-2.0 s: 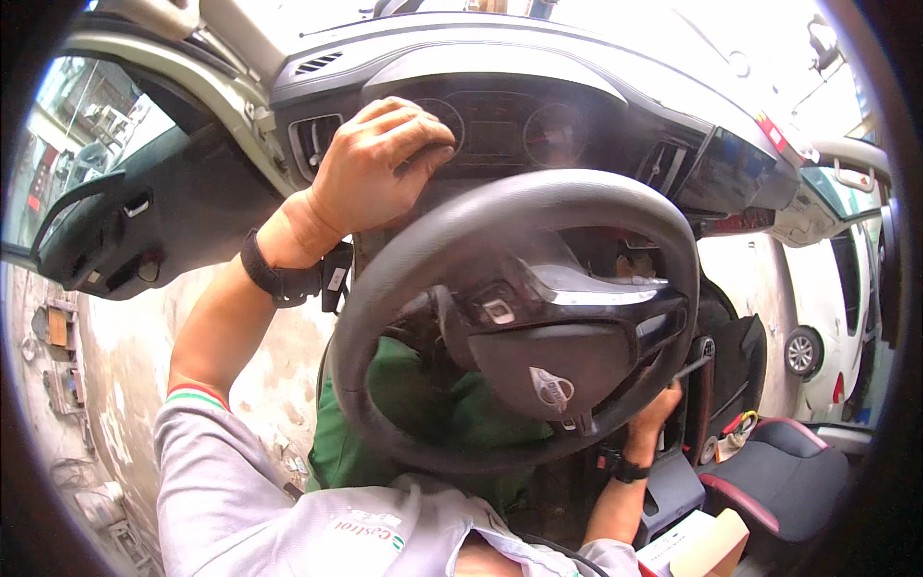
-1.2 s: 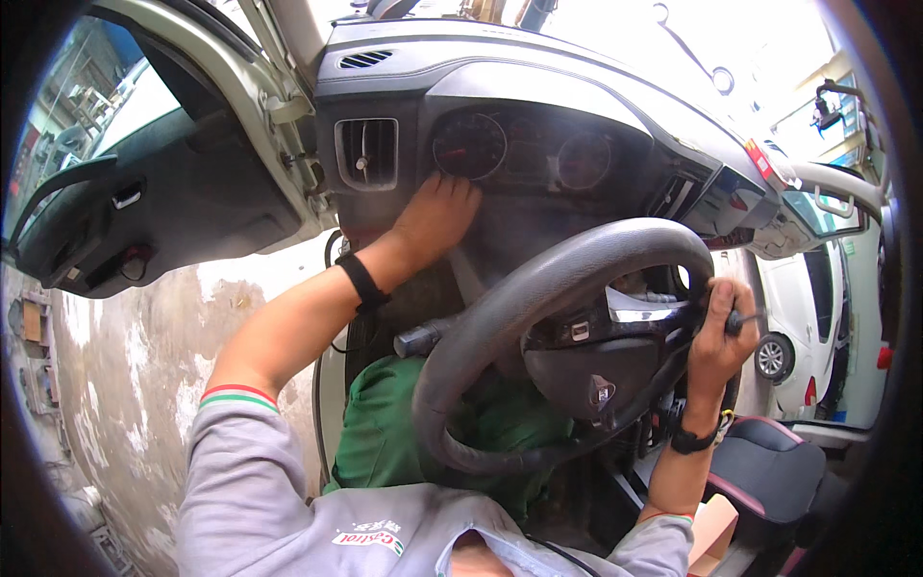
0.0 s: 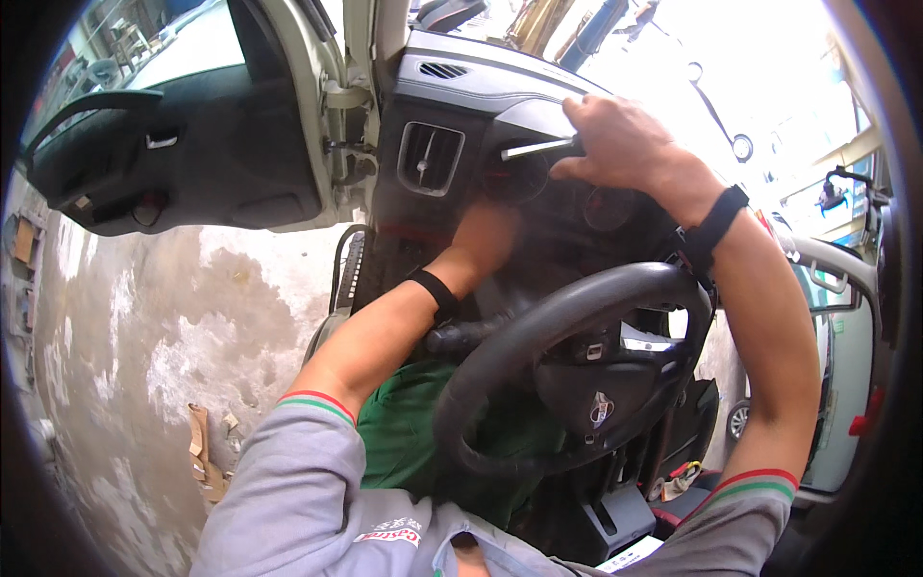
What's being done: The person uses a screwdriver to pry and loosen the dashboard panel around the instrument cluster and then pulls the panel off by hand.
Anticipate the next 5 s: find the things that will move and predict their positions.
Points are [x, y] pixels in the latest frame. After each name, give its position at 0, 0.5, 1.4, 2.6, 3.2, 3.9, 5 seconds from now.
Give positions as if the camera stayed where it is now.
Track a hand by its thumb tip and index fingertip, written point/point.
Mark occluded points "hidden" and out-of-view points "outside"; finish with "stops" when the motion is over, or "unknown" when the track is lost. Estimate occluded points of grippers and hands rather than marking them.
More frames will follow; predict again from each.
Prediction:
black-handled screwdriver: [555, 146] [532, 164] [624, 115] [605, 233] [600, 237] [610, 235] [630, 242]
left hand: [500, 234]/[505, 225] [510, 233]/[509, 221] [508, 238]/[506, 211] [450, 176]/[417, 165] [456, 181]/[438, 171] [468, 202]/[446, 210] [486, 202]/[453, 222]
right hand: [557, 155]/[586, 121] [560, 137]/[562, 134] [596, 128]/[621, 124] [601, 235]/[599, 256] [594, 238]/[594, 259] [597, 232]/[591, 255] [629, 249]/[623, 266]

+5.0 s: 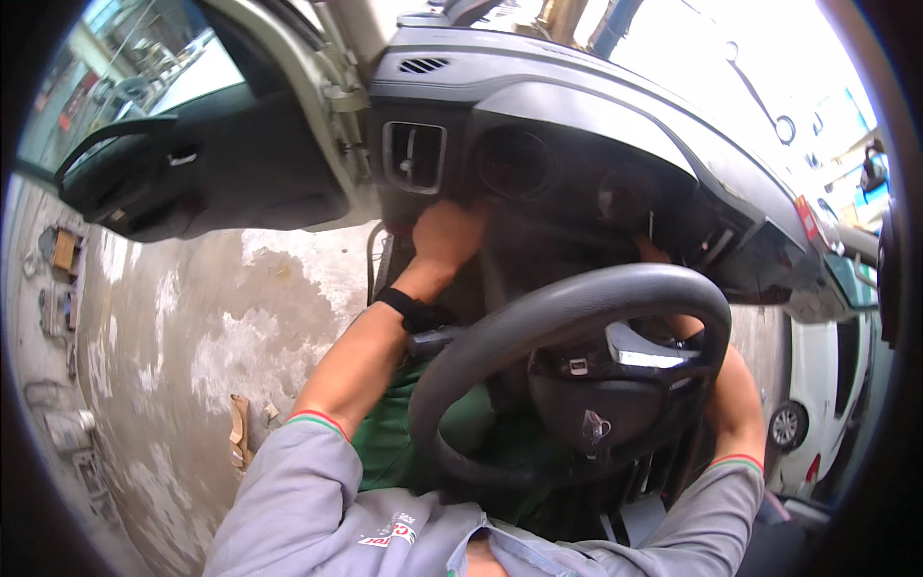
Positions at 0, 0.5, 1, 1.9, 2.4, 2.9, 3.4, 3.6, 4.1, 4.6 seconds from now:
black-handled screwdriver: [650, 231] [643, 231] [613, 222] [611, 216] [640, 192] [638, 236] [753, 186] [588, 110] [517, 148] [514, 147]
left hand: [486, 197]/[458, 219] [467, 206]/[463, 204] [441, 204]/[432, 203] [638, 155]/[633, 152] [682, 144]/[676, 135] [498, 154]/[496, 78] [475, 124]/[484, 88] [481, 124]/[492, 91] [488, 107]/[491, 96] [499, 108]/[505, 93]
right hand: [649, 239]/[646, 257] [635, 236]/[636, 254] [599, 224]/[603, 240] [607, 223]/[604, 237] [622, 226]/[621, 240] [625, 236]/[618, 254] [726, 175]/[729, 185] [581, 109]/[598, 94] [541, 129]/[543, 115] [544, 127]/[540, 123]

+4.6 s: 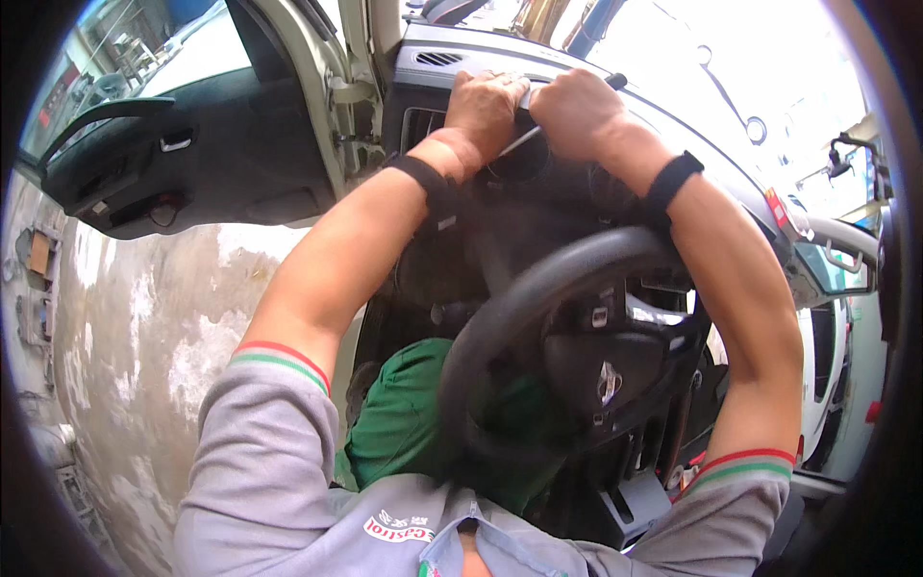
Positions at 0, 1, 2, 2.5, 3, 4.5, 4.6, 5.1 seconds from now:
black-handled screwdriver: [528, 137] [519, 139] [542, 123] [559, 62] [533, 74] [505, 68] [502, 78] [512, 58]
instrument cluster trim panel: [562, 130] [562, 130] [576, 127] [601, 129] [601, 139] [583, 136] stops
left hand: [513, 101]/[519, 88] [499, 186]/[468, 205] [504, 181]/[476, 212] [499, 190]/[475, 219] [503, 195]/[484, 225] [504, 23]/[500, 35] [523, 29]/[517, 45] outside/[541, 6]
right hand: [556, 120]/[552, 117] [546, 110]/[545, 106] [549, 111]/[568, 102] [591, 56]/[584, 54] [564, 65]/[566, 75] [551, 122]/[550, 115] [551, 121]/[549, 118] [561, 129]/[558, 123]

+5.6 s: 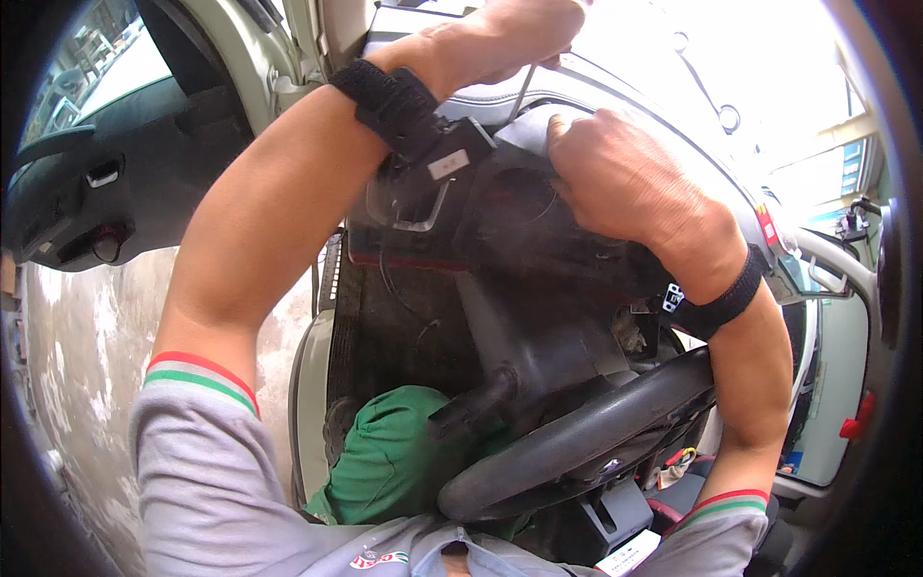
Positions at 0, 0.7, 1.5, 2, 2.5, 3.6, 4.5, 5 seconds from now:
black-handled screwdriver: [525, 87] [516, 81] [513, 82] [500, 79] [373, 127] [558, 377] [546, 346] [564, 359]
instrument cluster trim panel: [584, 151] [576, 150] [559, 143] [581, 123] [662, 166] [786, 358] [775, 450] [678, 452]
left hand: [596, 21]/[591, 25] [522, 37]/[529, 40] outside [556, 1]/[549, 23] [425, 124]/[431, 127] [601, 428]/[584, 359] [569, 389]/[549, 320] [582, 394]/[579, 343]
right hand: [579, 173]/[573, 170] [568, 168]/[577, 151] [578, 162]/[581, 160] [619, 132]/[597, 78] [732, 117]/[726, 69] [823, 385]/[853, 371] [793, 479]/[808, 483] [699, 449]/[706, 428]

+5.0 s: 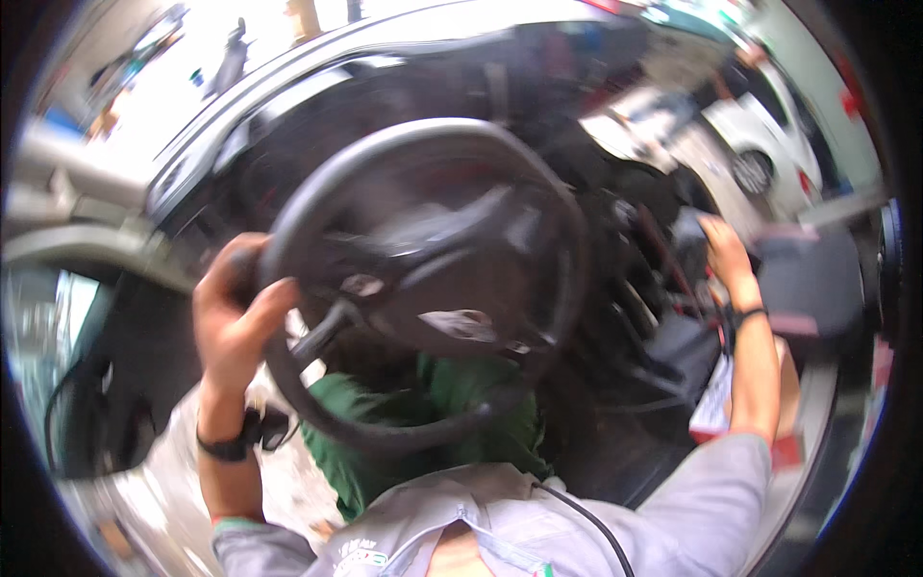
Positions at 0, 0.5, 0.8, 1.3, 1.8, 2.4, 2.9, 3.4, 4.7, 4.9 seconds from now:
black-handled screwdriver: [242, 271] [204, 327] [241, 310] [280, 326] [302, 431] [373, 430] [279, 387] [272, 391] [229, 395] [201, 390]
removable metal screwdriver shaft: hidden hidden hidden hidden [291, 426] [270, 422] [166, 369] [173, 379] [189, 370] [159, 379]
instrument cluster trim panel: [692, 260] [657, 243] hidden hidden hidden hidden hidden hidden hidden hidden
left hand: [290, 283]/[281, 250] [220, 312]/[228, 306] [252, 300]/[253, 295] [271, 328]/[263, 295] [356, 463]/[353, 438] [246, 421]/[248, 421] [160, 373]/[162, 351] [165, 381]/[170, 360] [210, 388]/[243, 362] [167, 378]/[206, 349]
right hand: [713, 241]/[700, 215] [671, 238]/[663, 218] [645, 136]/[642, 127] [420, 398]/[398, 377] [364, 475]/[345, 424] [367, 457]/[383, 412] [286, 414]/[284, 377] [280, 415]/[271, 383] [249, 423]/[239, 394] [236, 411]/[208, 373]

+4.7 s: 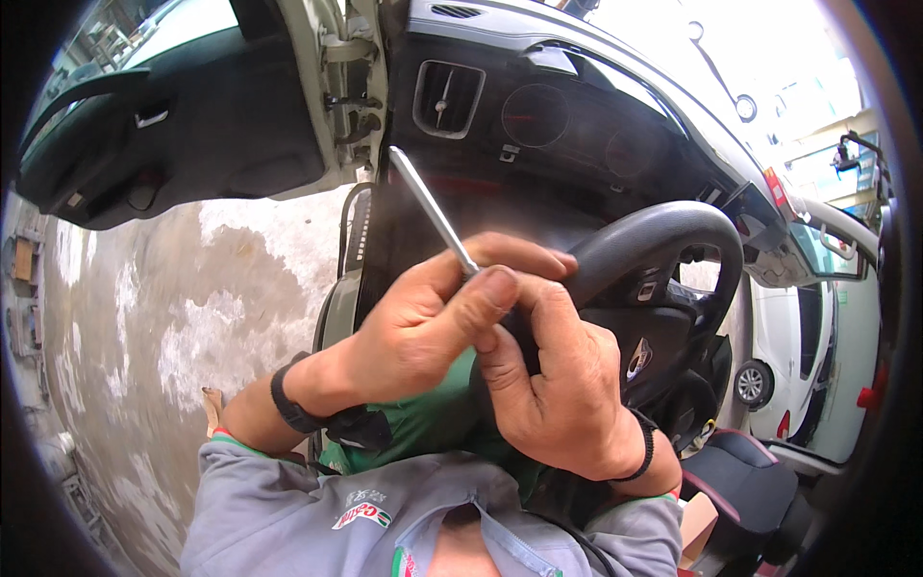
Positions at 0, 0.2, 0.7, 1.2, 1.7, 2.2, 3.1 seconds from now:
black-handled screwdriver: [490, 288] [475, 260] [504, 171] [515, 189] [525, 201] [534, 189] [536, 180]
removable metal screwdriver shaft: [436, 213] [383, 184] hidden hidden hidden hidden hidden
left hand: [508, 272]/[554, 274] [446, 205]/[501, 217] [518, 183]/[500, 222] [531, 190]/[523, 218] [538, 186]/[532, 212] [536, 161]/[547, 188] [545, 173]/[560, 191]
right hand: [479, 334]/[497, 295] [515, 320]/[538, 259] [667, 145]/[664, 157] [675, 154]/[669, 171] [674, 156]/[669, 172] [602, 143]/[617, 171] [543, 202]/[564, 226]

